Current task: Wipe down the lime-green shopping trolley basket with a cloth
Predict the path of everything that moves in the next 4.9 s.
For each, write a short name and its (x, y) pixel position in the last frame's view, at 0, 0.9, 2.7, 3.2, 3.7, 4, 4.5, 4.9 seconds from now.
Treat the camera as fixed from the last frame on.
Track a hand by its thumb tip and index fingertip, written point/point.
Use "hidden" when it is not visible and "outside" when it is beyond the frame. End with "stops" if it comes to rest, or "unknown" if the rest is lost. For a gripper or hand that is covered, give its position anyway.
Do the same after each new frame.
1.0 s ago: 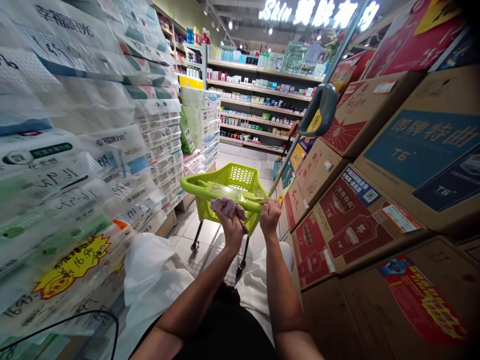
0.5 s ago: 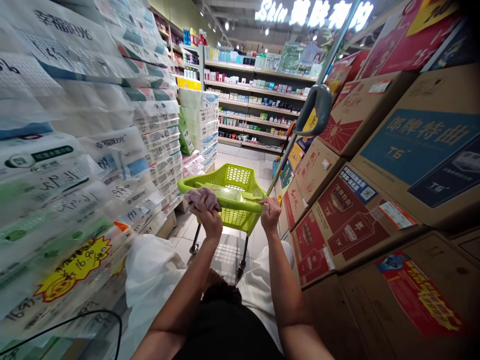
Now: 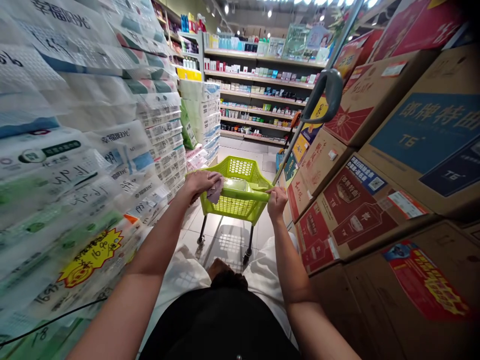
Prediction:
lime-green shopping trolley: (234, 192) (235, 187) (237, 191) (236, 188) (241, 189) stops
pale pink cloth: (215, 190) (215, 189) hidden (208, 210) (214, 201) (219, 210) (216, 195) (232, 202)
left hand: (220, 177)/(213, 180) (218, 189)/(217, 186) unknown
right hand: (273, 193)/(266, 196) (255, 188)/(251, 184) (268, 190)/(263, 187) (252, 197)/(247, 191) (260, 194)/(255, 193) (267, 193)/(261, 193) stops

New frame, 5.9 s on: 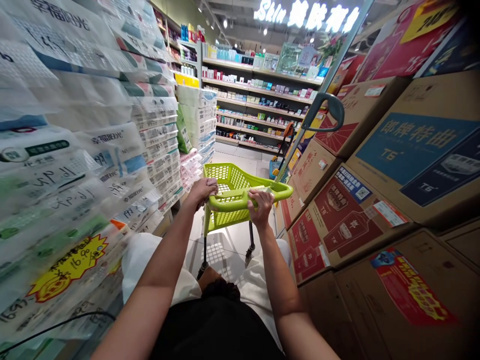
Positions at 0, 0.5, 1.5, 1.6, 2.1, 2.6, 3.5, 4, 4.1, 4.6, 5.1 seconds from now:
pale pink cloth: (211, 189) (217, 195) (207, 189) (208, 190) (205, 197) (209, 206) (216, 213) (212, 207) (212, 206) (212, 196) (229, 204)
left hand: (215, 189)/(214, 187) (220, 203)/(218, 198) (211, 190)/(213, 187) (211, 191)/(213, 188) (207, 195)/(207, 195) (212, 204)/(213, 203) (219, 212)/(218, 214) (214, 201)/(211, 202) (218, 205)/(216, 206) (215, 195)/(215, 197) (224, 204)/(229, 202)
right hand: (249, 201)/(247, 198) (253, 203)/(250, 201) (258, 203)/(253, 201) (257, 203)/(253, 201) (273, 204)/(267, 207) (261, 205)/(257, 211) (254, 205)/(258, 218) (251, 208)/(257, 218) (254, 209)/(260, 219) (258, 208)/(263, 217) (265, 206)/(265, 214)

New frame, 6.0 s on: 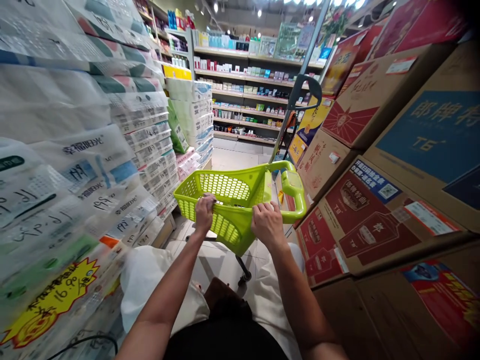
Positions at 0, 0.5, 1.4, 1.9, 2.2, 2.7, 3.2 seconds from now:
lime-green shopping trolley: (229, 205) (222, 200) (221, 199) (227, 198) (231, 197) stops
pale pink cloth: (208, 201) (195, 201) (172, 198) (203, 202) (220, 205) (250, 209) (233, 226)
left hand: (213, 202)/(217, 202) (200, 203)/(205, 202) (179, 200)/(183, 199) (205, 207)/(210, 203) (220, 210)/(224, 206) (252, 220)/(253, 212) (236, 228)/(238, 223)
right hand: (254, 213)/(252, 216) (235, 211)/(234, 214) (226, 205)/(225, 209) (245, 207)/(244, 210) (262, 208)/(260, 212) (282, 208)/(278, 209) (279, 206)/(276, 208)

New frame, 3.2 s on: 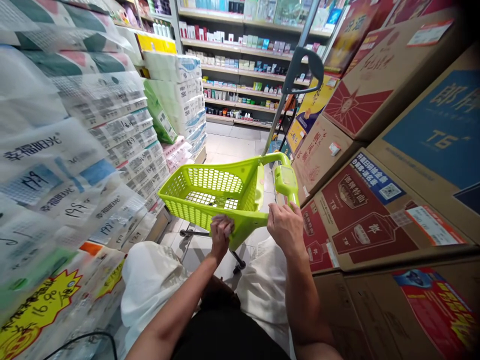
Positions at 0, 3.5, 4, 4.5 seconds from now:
lime-green shopping trolley: (221, 197) (215, 184) (217, 182) (215, 186)
right hand: (270, 209)/(268, 210) (252, 194)/(249, 195) (256, 186)/(249, 187) (256, 187)/(248, 187)

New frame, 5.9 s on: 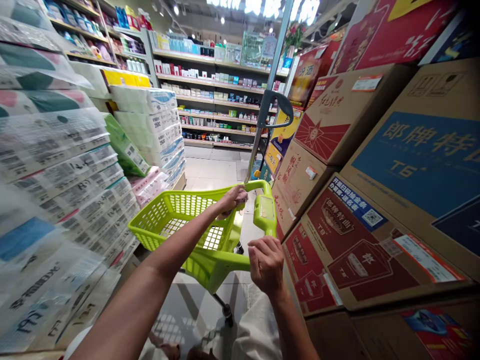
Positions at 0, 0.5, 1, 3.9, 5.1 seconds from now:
lime-green shopping trolley: (201, 228) (201, 228) (207, 246) (217, 242) hidden
pale pink cloth: (239, 198) (235, 206) (232, 214) (237, 202) (259, 222)
right hand: (251, 249)/(246, 258) (258, 243)/(257, 253) (261, 225)/(261, 227) (282, 230)/(275, 228) unknown

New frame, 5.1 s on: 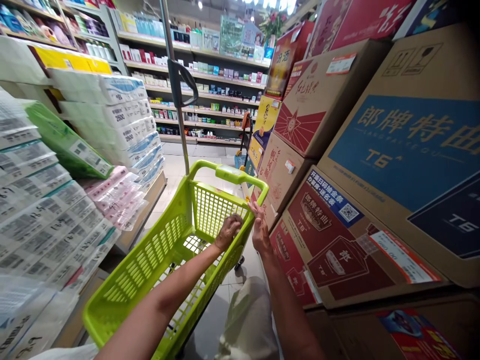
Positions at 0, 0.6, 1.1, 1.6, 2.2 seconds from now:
lime-green shopping trolley: hidden hidden (184, 257) (183, 266) (194, 254)
pale pink cloth: (235, 224) (241, 213) (236, 224) (222, 260) (219, 300)
left hand: (242, 223)/(243, 222) (245, 222)/(247, 220) (242, 226)/(244, 222) (219, 263)/(235, 258) (208, 320)/(222, 319)

